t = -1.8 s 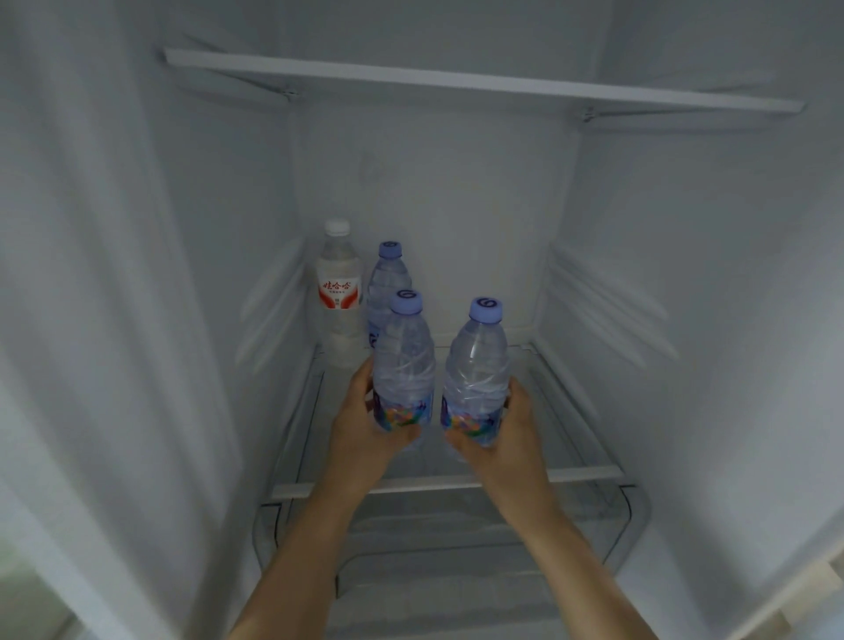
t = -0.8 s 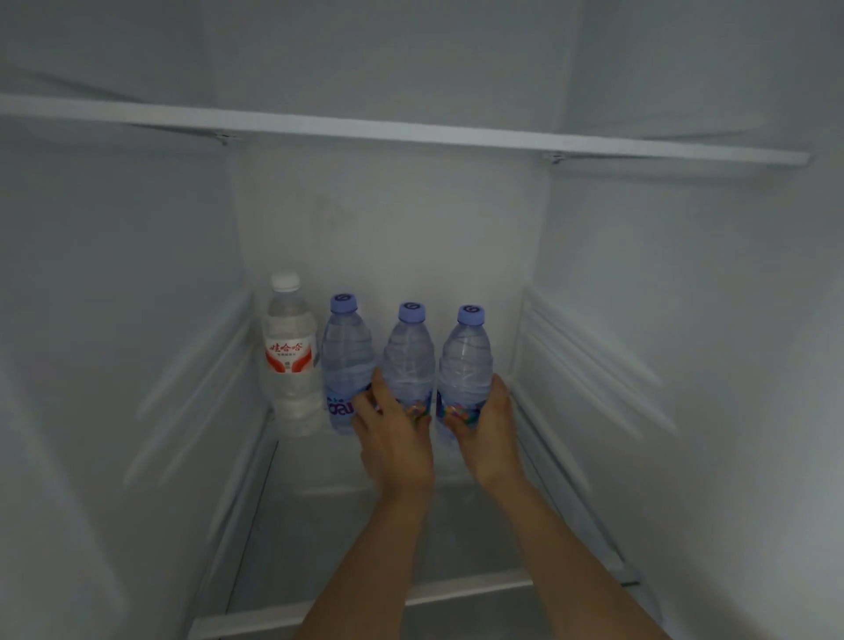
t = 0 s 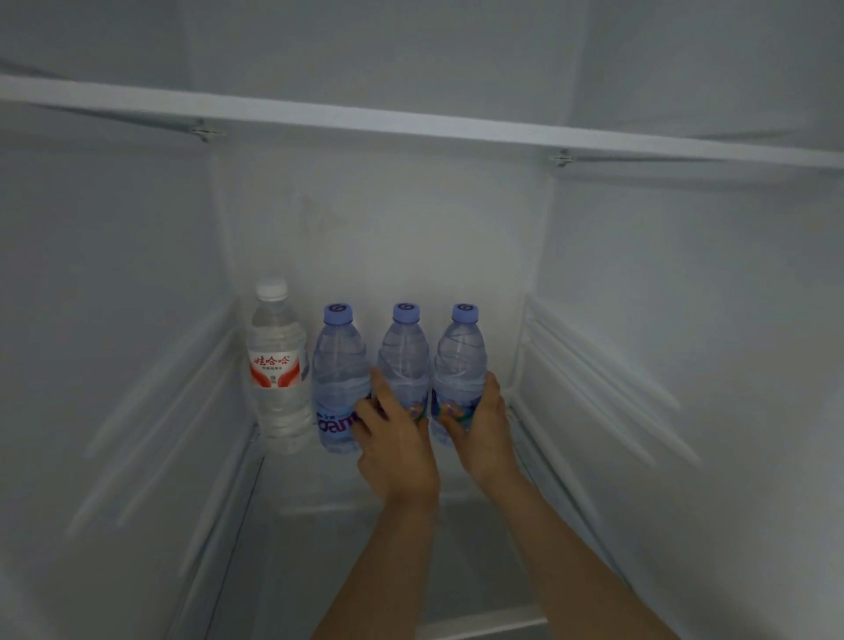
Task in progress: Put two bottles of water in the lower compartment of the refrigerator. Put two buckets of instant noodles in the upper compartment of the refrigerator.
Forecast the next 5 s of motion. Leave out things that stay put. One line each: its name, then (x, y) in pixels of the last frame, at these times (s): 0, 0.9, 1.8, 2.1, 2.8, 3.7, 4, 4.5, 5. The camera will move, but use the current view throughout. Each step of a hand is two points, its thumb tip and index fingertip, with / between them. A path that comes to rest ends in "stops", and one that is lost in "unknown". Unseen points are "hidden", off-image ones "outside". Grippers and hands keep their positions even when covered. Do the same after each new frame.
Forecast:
blue-capped water bottle: (405, 373) (389, 432) hidden hidden hidden hidden hidden hidden hidden
blue-capped water bottle: (459, 373) (456, 433) hidden hidden hidden hidden hidden hidden hidden
left hand: (433, 431)/(377, 384) (417, 636)/(423, 608) unknown
right hand: (440, 415)/(475, 372) outside/(535, 615) unknown

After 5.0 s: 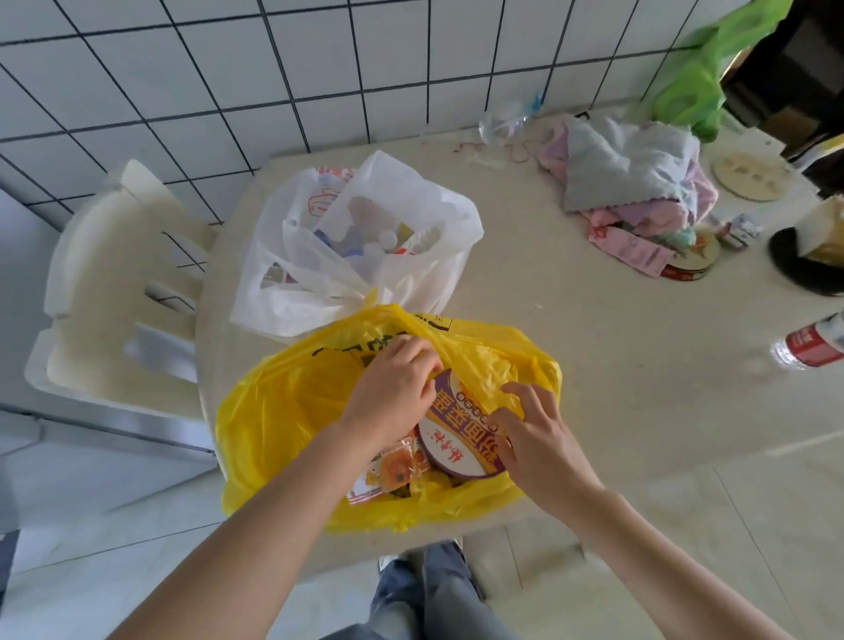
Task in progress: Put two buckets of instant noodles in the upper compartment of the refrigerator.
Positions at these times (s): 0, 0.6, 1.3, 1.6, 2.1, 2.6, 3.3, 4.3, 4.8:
red instant noodle bucket: (392, 466) (392, 466) (392, 466) (392, 466) (365, 468) (365, 475) (338, 458) (255, 524) outside
purple instant noodle bucket: (464, 426) (464, 426) (469, 422) (471, 422) (473, 422) (457, 424) (441, 420) (422, 464) outside
left hand: (434, 378)/(437, 366) (474, 356)/(479, 335) (382, 389)/(378, 381) (349, 424)/(326, 425) (317, 446)/(325, 475) (328, 451)/(327, 462) (311, 430)/(288, 436) (226, 527)/(234, 504) outside
right hand: (497, 449)/(494, 430) (542, 431)/(550, 377) (511, 409)/(524, 393) (487, 412)/(523, 410) (480, 418)/(508, 414) (470, 424)/(501, 399) (453, 416)/(464, 412) (443, 476)/(448, 445) outside

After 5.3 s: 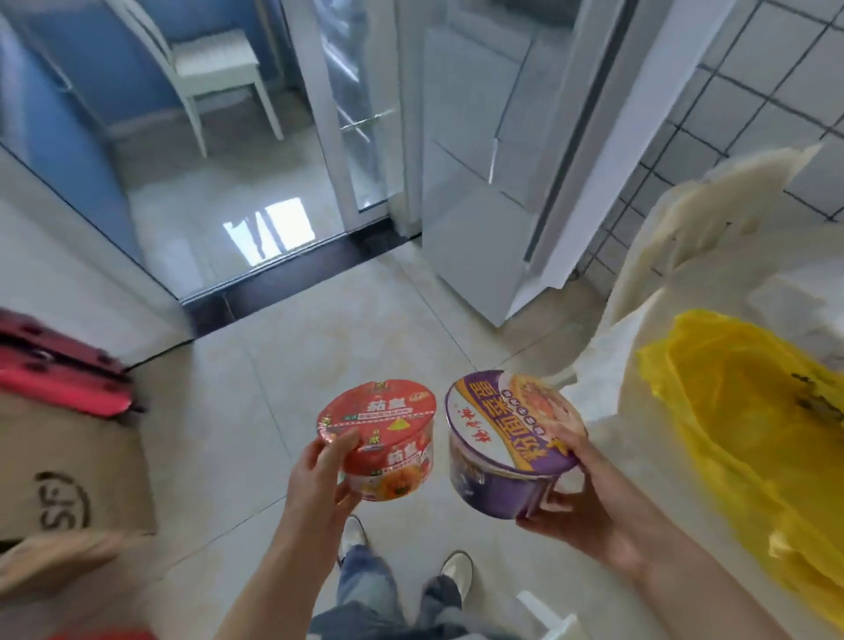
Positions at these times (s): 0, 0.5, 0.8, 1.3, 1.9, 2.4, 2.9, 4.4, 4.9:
red instant noodle bucket: (380, 438) (202, 385) (185, 311) (256, 145) (373, 20) outside outside outside outside
purple instant noodle bucket: (512, 441) (320, 354) (286, 285) (346, 135) (441, 13) outside outside outside outside
left hand: (359, 429)/(354, 425) (157, 378)/(172, 376) (142, 299)/(153, 302) (229, 127)/(235, 138) outside/(359, 15) outside outside outside outside
right hand: (550, 431)/(532, 441) (330, 336)/(330, 346) (290, 267)/(295, 277) (358, 111)/(360, 130) outside/(455, 11) outside outside outside outside

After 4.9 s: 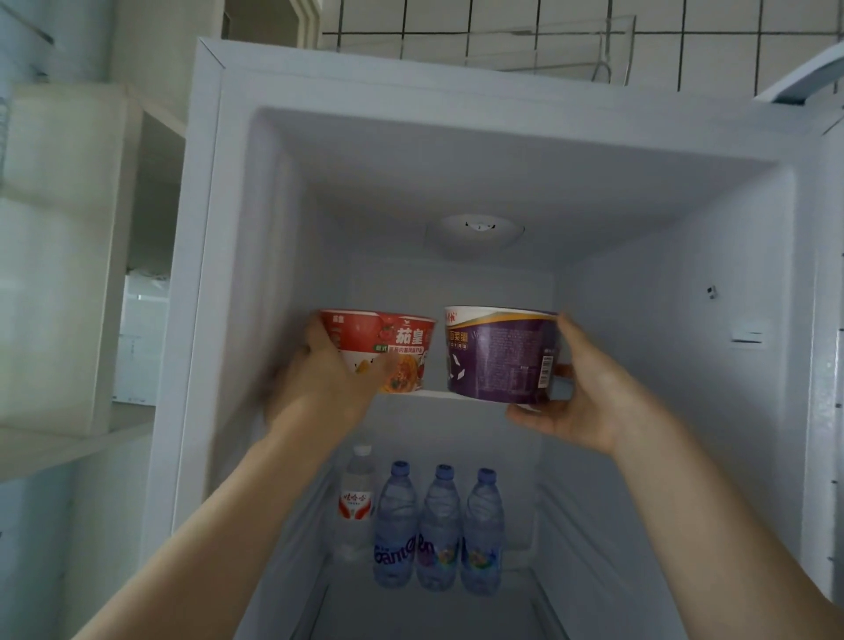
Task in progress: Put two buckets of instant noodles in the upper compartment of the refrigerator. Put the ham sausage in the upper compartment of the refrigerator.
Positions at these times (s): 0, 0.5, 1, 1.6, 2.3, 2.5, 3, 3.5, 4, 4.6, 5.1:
red instant noodle bucket: (378, 350) (393, 349) (397, 347) (393, 346) (390, 346) (386, 343) (386, 343) hidden hidden hidden hidden
purple instant noodle bucket: (500, 355) (493, 353) (472, 347) (463, 345) (460, 345) (459, 346) (459, 346) hidden hidden hidden hidden
left hand: (402, 355)/(327, 323) (405, 358)/(400, 281) (403, 359)/(395, 319) (386, 347)/(389, 322) (382, 353)/(392, 298) (391, 325)/(389, 288) (405, 494)/(426, 465) unknown
right hand: (549, 312)/(528, 352) (496, 354)/(531, 285) (481, 349)/(487, 311) (485, 338)/(478, 316) (476, 352)/(491, 300) (481, 333)/(496, 305) (495, 517)/(503, 484) unknown

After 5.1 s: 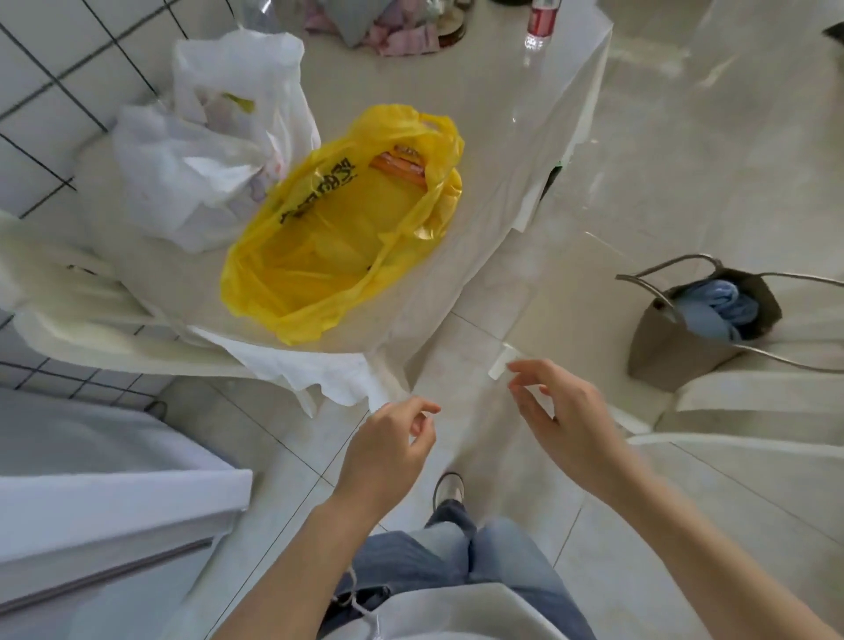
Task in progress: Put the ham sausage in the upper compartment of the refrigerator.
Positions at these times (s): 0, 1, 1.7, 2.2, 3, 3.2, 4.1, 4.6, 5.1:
yellow plastic bag: (343, 224) (343, 224) (343, 224) (354, 215) (376, 199) stops
left hand: (430, 417)/(439, 410) (405, 213)/(411, 213) (372, 176)/(375, 172) (348, 179)/(344, 164) (359, 149)/(356, 129) (359, 145)/(362, 130) (420, 174)/(399, 173) (426, 180)/(410, 180) (400, 152)/(391, 157)
right hand: (518, 393)/(507, 370) (447, 152)/(438, 158) (413, 159)/(411, 162) (413, 155)/(395, 142) (447, 153)/(428, 114) (456, 152)/(439, 126) (423, 158)/(410, 132) (461, 192)/(447, 177) (452, 195)/(433, 187)

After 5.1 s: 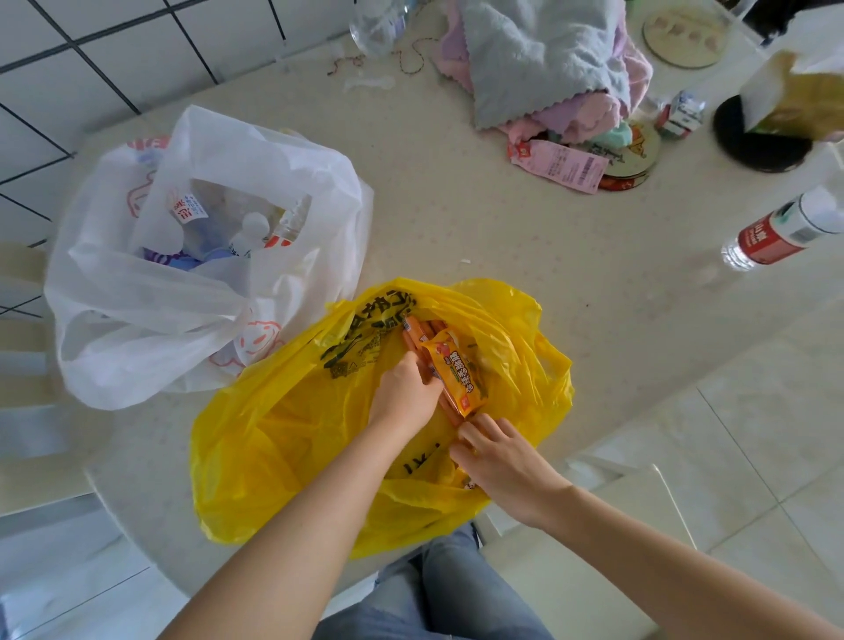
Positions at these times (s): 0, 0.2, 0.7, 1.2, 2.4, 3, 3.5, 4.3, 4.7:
bunch of orange ham sausage sticks: (429, 366) (430, 366) (435, 371) (446, 366) (367, 434) outside outside outside outside
yellow-orange sausage packets: (455, 372) (455, 372) (454, 371) (499, 371) (483, 402) (413, 569) outside outside outside
left hand: (441, 376)/(429, 367) (433, 362)/(418, 354) (439, 334)/(407, 340) (469, 345)/(414, 343) (384, 451)/(386, 423) outside outside unknown
right hand: (475, 483)/(455, 457) (482, 449)/(485, 430) (442, 393)/(471, 368) (507, 390)/(524, 371) (463, 427)/(481, 419) outside outside outside unknown

